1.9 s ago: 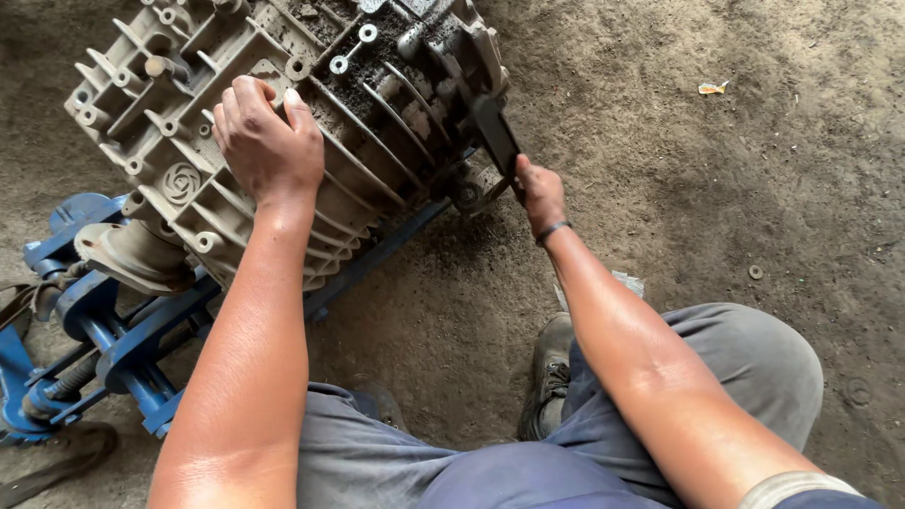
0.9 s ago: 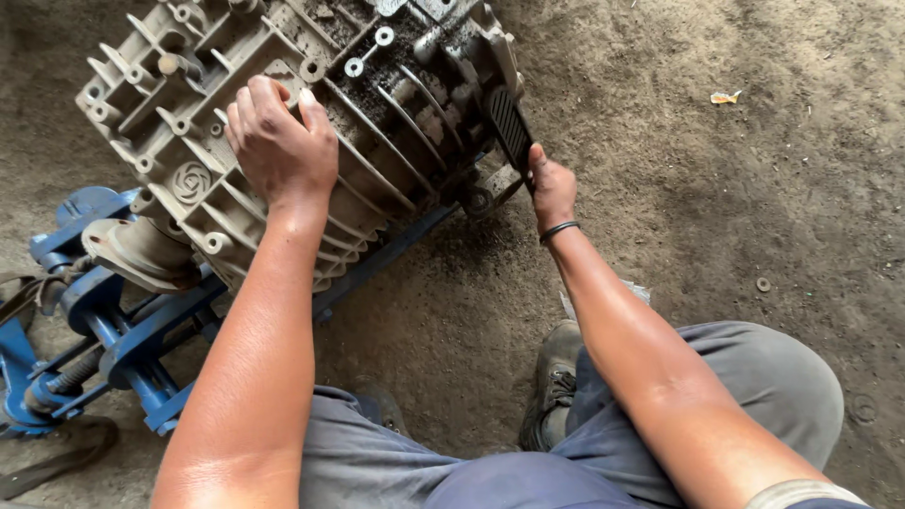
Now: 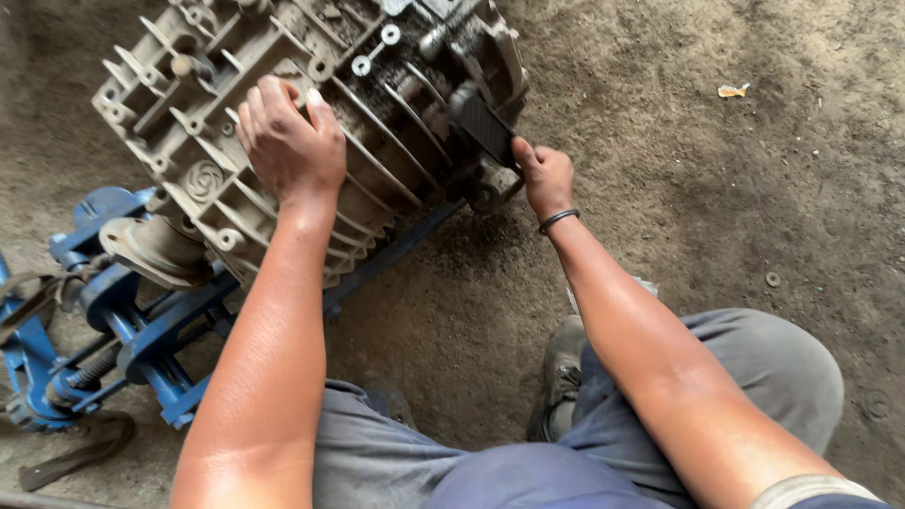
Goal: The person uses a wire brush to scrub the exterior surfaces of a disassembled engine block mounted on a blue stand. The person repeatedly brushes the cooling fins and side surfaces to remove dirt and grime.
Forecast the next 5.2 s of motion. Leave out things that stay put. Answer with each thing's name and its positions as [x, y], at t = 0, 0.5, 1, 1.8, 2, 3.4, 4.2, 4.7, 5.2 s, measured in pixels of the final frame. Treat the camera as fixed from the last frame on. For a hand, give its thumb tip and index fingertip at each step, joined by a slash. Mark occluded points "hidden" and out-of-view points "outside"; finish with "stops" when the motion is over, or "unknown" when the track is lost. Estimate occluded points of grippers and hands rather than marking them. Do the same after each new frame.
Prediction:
black wire brush: [495, 137] [554, 159] [517, 144] [472, 179] [489, 156] [478, 180] [479, 179] [465, 192] [452, 215]
right hand: [513, 142]/[530, 176] [569, 164]/[563, 198] [505, 154]/[483, 186] [445, 189]/[436, 220] [472, 157]/[460, 190] [447, 207]/[438, 230] [446, 193]/[442, 224] [431, 208]/[426, 236] [420, 237]/[423, 250]

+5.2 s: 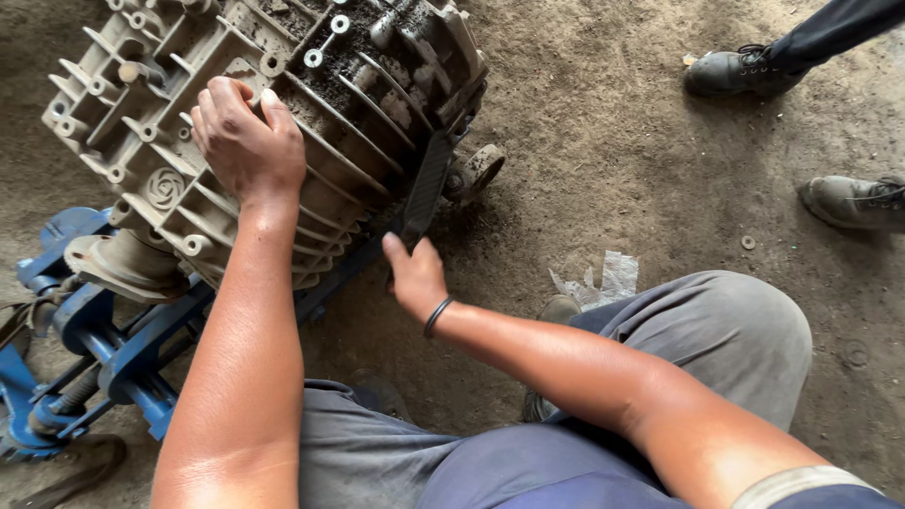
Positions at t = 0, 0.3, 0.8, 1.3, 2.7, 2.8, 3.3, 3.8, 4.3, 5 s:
black wire brush: [421, 202] [463, 140] [456, 148] [446, 170] [455, 149] [436, 174] [426, 194] [436, 180] [446, 165] [409, 220]
right hand: [391, 227]/[397, 240] [426, 173]/[426, 201] [423, 171]/[423, 197] [414, 188]/[416, 214] [426, 164]/[424, 199] [406, 197]/[407, 226] [397, 215]/[400, 242] [402, 210]/[407, 231] [406, 195]/[411, 218] [378, 257]/[377, 264]

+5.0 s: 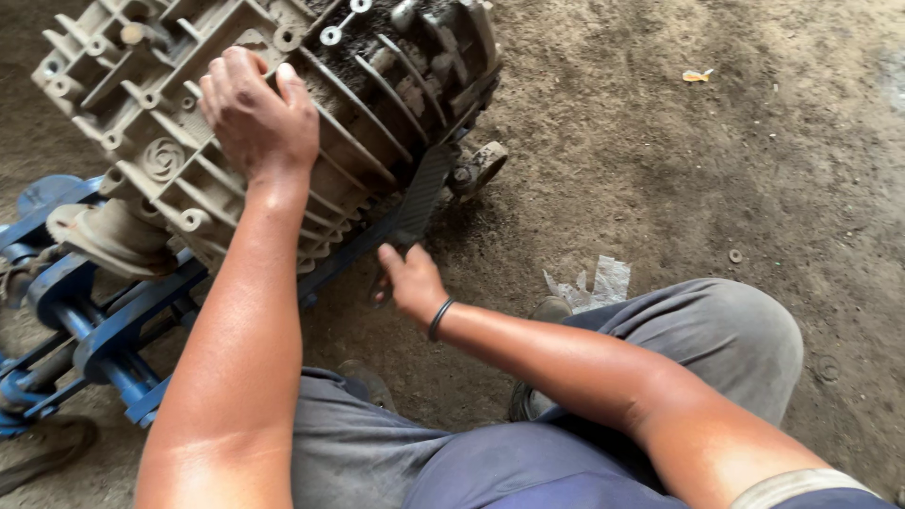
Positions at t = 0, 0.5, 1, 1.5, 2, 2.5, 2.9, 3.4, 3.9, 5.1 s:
black wire brush: [416, 209] [433, 180] [435, 177] [443, 164] [448, 157] [448, 154] [420, 189] [412, 208] [402, 221] [407, 211]
right hand: [383, 245]/[380, 252] [401, 208]/[397, 225] [403, 208]/[399, 230] [408, 193]/[402, 219] [418, 180]/[412, 199] [417, 183]/[409, 205] [395, 214]/[389, 238] [385, 225]/[380, 253] [379, 237]/[374, 261] [386, 235]/[376, 263]

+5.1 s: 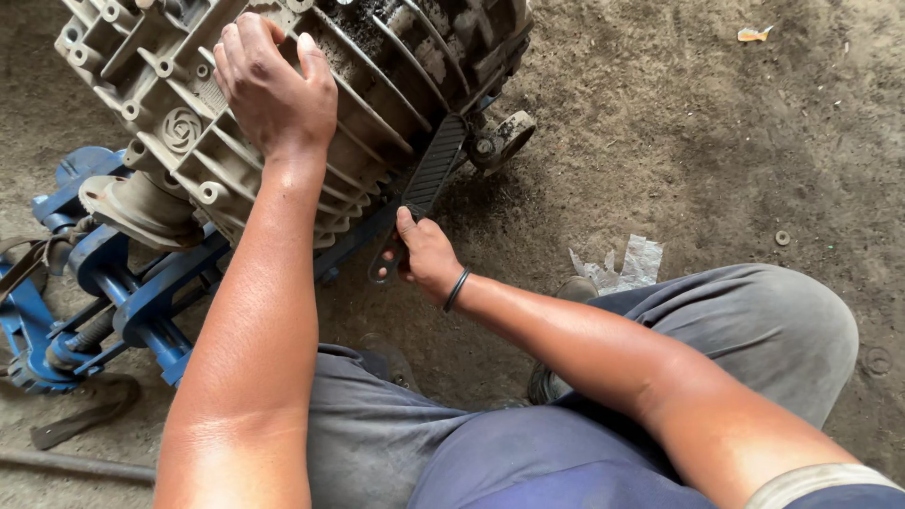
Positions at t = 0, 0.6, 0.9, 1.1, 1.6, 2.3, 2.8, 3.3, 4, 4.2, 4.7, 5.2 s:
black wire brush: [426, 185] [402, 251] [424, 167] [414, 146] [418, 135] [409, 141] [397, 109] [417, 130] [407, 117] [351, 60] [452, 165] [388, 47]
left hand: [297, 42]/[281, 49] [295, 42]/[280, 50] [294, 40]/[280, 49] [291, 39]/[278, 46] [278, 35]/[275, 46] [269, 23]/[273, 44] [269, 17]/[278, 41] [270, 8]/[273, 48] [269, 3]/[275, 43] [264, 3]/[268, 35] [268, 6]/[267, 38] [268, 1]/[271, 41]
right hand: [404, 210]/[394, 240] [392, 280]/[398, 290] [410, 205]/[416, 215] [405, 190]/[413, 197] [421, 180]/[433, 204] [421, 186]/[428, 176] [421, 153]/[444, 176] [435, 176]/[449, 187] [434, 161]/[449, 173] [383, 102]/[411, 115] [472, 200]/[481, 199] [414, 87]/[440, 102]

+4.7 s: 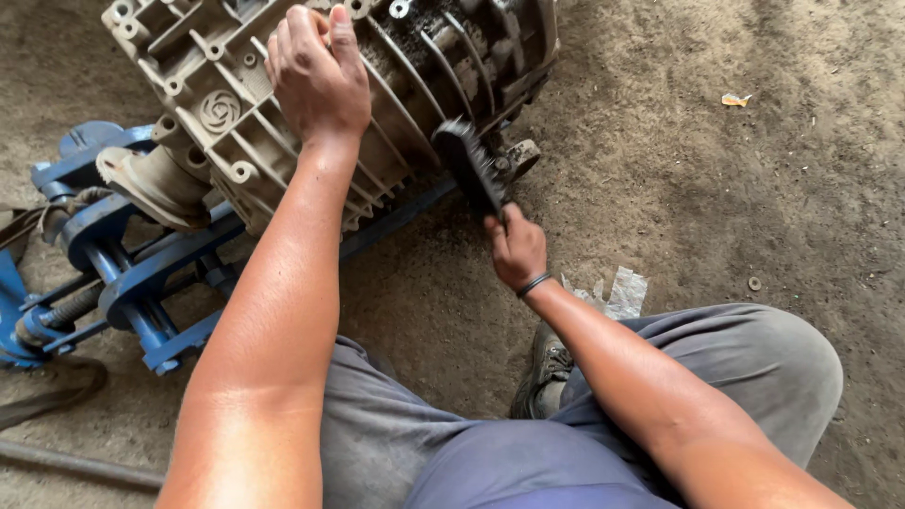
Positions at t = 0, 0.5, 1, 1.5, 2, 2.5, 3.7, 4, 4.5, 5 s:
black wire brush: [474, 175] [434, 60] [495, 154] [506, 95] [488, 39] outside outside outside outside outside
left hand: [337, 9]/[325, 37] [334, 5]/[327, 41] [336, 7]/[326, 40] [337, 7]/[329, 41] [339, 6]/[329, 38] [342, 12]/[331, 42] [333, 18]/[326, 28] [322, 29]/[318, 21] stops
right hand: [489, 209]/[496, 210] [453, 98]/[472, 116] [513, 188]/[528, 201] [537, 134]/[558, 151] [529, 80]/[541, 97] outside/[575, 2] outside [443, 19]/outside [445, 44]/outside [428, 36]/outside

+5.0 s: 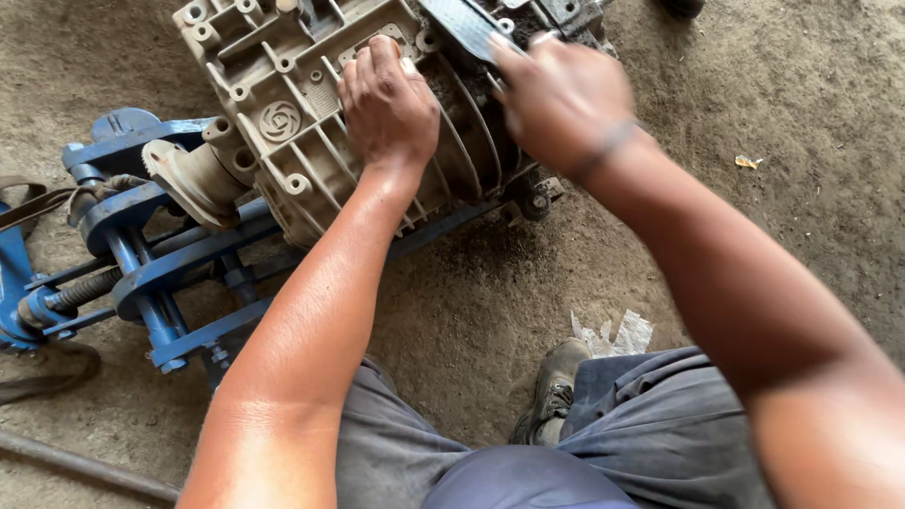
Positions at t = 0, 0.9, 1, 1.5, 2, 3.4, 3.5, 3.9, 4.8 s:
black wire brush: [472, 28] outside outside hidden hidden [533, 21] outside [557, 57] outside
right hand: [505, 84]/[508, 49] [488, 18]/[489, 5] [517, 25]/[514, 13] [544, 4]/[560, 22] [545, 12]/[560, 31] [557, 71]/[569, 57] [526, 21]/[545, 13] [575, 103]/[588, 83] outside

